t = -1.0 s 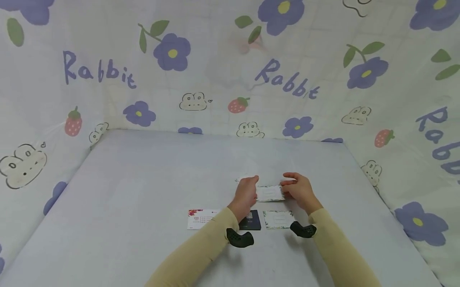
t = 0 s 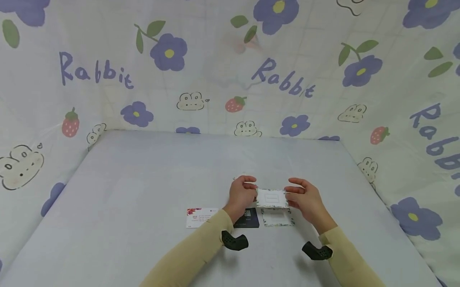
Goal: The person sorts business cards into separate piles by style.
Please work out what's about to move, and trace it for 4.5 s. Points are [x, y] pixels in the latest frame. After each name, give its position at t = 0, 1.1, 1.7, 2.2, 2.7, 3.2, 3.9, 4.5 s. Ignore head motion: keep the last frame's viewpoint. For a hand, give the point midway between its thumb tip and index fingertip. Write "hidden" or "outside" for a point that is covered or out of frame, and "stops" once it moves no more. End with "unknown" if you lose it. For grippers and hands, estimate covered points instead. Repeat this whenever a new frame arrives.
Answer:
white business card with green leafy border: [272, 199] [279, 214] [278, 216] stops
left hand: [257, 183] [262, 190] [267, 192] [268, 191] [255, 184] [229, 174] [264, 192] [273, 194]
right hand: [286, 183] [292, 195] [290, 197] [290, 197] [296, 195] [298, 196] [292, 195] [291, 193]

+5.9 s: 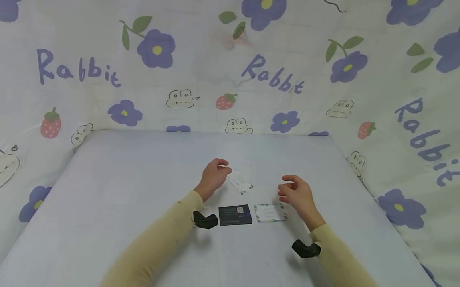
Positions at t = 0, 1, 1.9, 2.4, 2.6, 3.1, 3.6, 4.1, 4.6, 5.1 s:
white business card with leafy corners: [239, 182] [240, 186] [236, 187] [241, 189] [246, 192] [259, 201] [271, 208] [272, 210] stops
left hand: [233, 164] [238, 164] [226, 169] [230, 173] [234, 176] [247, 186] [258, 188] [262, 189] [263, 190] [265, 191]
right hand: [279, 178] [257, 176] [255, 174] [257, 177] [261, 180] [273, 187] [283, 193] stops

